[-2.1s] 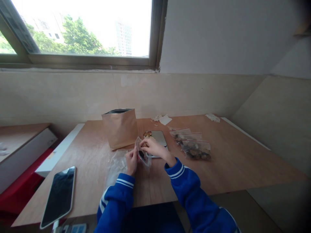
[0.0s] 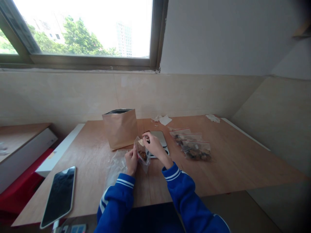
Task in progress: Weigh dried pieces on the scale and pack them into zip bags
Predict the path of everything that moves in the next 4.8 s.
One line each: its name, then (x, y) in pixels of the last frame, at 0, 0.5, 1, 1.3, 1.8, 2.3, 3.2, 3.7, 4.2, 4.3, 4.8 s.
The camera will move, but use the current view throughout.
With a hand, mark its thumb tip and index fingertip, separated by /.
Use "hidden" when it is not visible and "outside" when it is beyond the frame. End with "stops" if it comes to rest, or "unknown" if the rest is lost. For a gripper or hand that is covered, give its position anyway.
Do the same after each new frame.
clear zip bag with red seal: (143, 155) (143, 154) (143, 153) (143, 152) (144, 153) (141, 150) (147, 151) (154, 151) (154, 155) (154, 158) (155, 158)
pale dried slice: (141, 142) (146, 156) (147, 156) (146, 155) (146, 156) (148, 155) (151, 153) (154, 154) (157, 155) stops
dark dried slice: (146, 133) (146, 133) (146, 133) (146, 134) (141, 140) (139, 146) hidden hidden hidden hidden hidden
left hand: (136, 146)/(137, 159) (136, 146)/(137, 159) (136, 146)/(138, 159) (136, 146)/(138, 159) (135, 146)/(138, 158) (134, 146)/(138, 156) (135, 146)/(133, 142) (149, 153)/(147, 150) (147, 151)/(148, 149) (145, 149)/(147, 149) (142, 148)/(143, 152)
right hand: (144, 138)/(142, 136) (142, 136)/(141, 139) (149, 132)/(144, 130) (147, 137)/(144, 133) (144, 139)/(143, 138) (142, 142)/(139, 140) (158, 149)/(157, 151) (169, 149)/(170, 153) (164, 151)/(165, 149) (162, 153)/(163, 149) (165, 150)/(165, 151)

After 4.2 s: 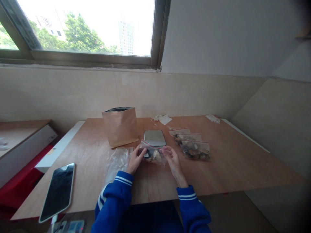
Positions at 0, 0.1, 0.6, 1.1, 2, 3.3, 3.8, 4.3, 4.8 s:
left hand: (146, 149)/(147, 147) (144, 148)/(146, 148) (141, 146)/(142, 150) (143, 147)/(144, 148) (141, 147)/(140, 148) (143, 148)/(142, 149) (144, 149)/(144, 150) (146, 150)/(146, 151) (147, 151)/(146, 151)

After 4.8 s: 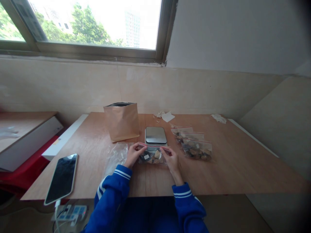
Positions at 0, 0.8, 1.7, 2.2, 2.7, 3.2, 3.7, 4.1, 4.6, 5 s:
left hand: (147, 147)/(146, 147) (148, 148)/(147, 148) (149, 149)/(148, 149) (147, 147)/(146, 148) (147, 147)/(147, 147) (146, 146)/(146, 146) (144, 145)/(144, 147) (144, 145)/(143, 146) (138, 141)/(141, 148) (133, 139)/(140, 146)
right hand: (161, 149)/(161, 148) (158, 151)/(158, 150) (153, 149)/(152, 148) (151, 144)/(148, 148) (152, 146)/(150, 149) (155, 146)/(154, 149) (154, 148)/(154, 150) (158, 147)/(156, 151) (160, 147)/(157, 149) (162, 148)/(158, 149)

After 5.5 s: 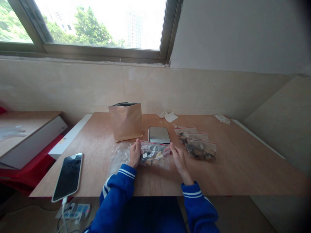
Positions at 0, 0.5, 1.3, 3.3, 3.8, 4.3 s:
clear zip bag with red seal: (155, 155) (153, 155) (202, 160) (199, 152) stops
kraft paper pouch with red label: (126, 122) (126, 122) hidden (133, 141) (133, 139) (137, 139)
pale dried slice: (159, 155) (158, 156) (209, 160) (205, 151) stops
left hand: (139, 140)/(140, 150) (138, 139)/(139, 151) (137, 139)/(142, 147) (130, 157)/(130, 154) (130, 151)/(130, 149) (132, 149)/(131, 147)
right hand: (172, 143)/(164, 151) (169, 148)/(164, 151) (216, 151)/(222, 150) (123, 147)/(120, 148) unknown

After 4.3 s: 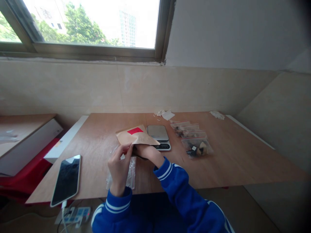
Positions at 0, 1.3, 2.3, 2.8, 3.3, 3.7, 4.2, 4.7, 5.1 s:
left hand: (131, 148)/(131, 146) (127, 144)/(125, 143) (132, 146)/(130, 144) (133, 152)/(133, 149) (131, 149)/(130, 147) (131, 143)/(130, 143) (133, 142)/(132, 141) stops
right hand: (130, 144)/(128, 144) (151, 141)/(149, 138) (143, 150)/(136, 153) unknown

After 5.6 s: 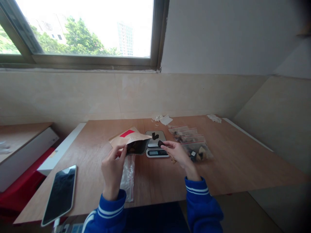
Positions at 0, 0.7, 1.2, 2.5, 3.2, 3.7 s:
left hand: (127, 148)/(125, 148) (128, 149)/(126, 148) (128, 148)/(126, 147) (128, 148)/(127, 147) (129, 153)/(127, 152) (128, 153)/(125, 152)
right hand: (160, 146)/(159, 144) (161, 135)/(163, 138) (138, 135)/(137, 137) (168, 131)/(163, 133) (130, 158)/(126, 158) (144, 158)/(138, 156)

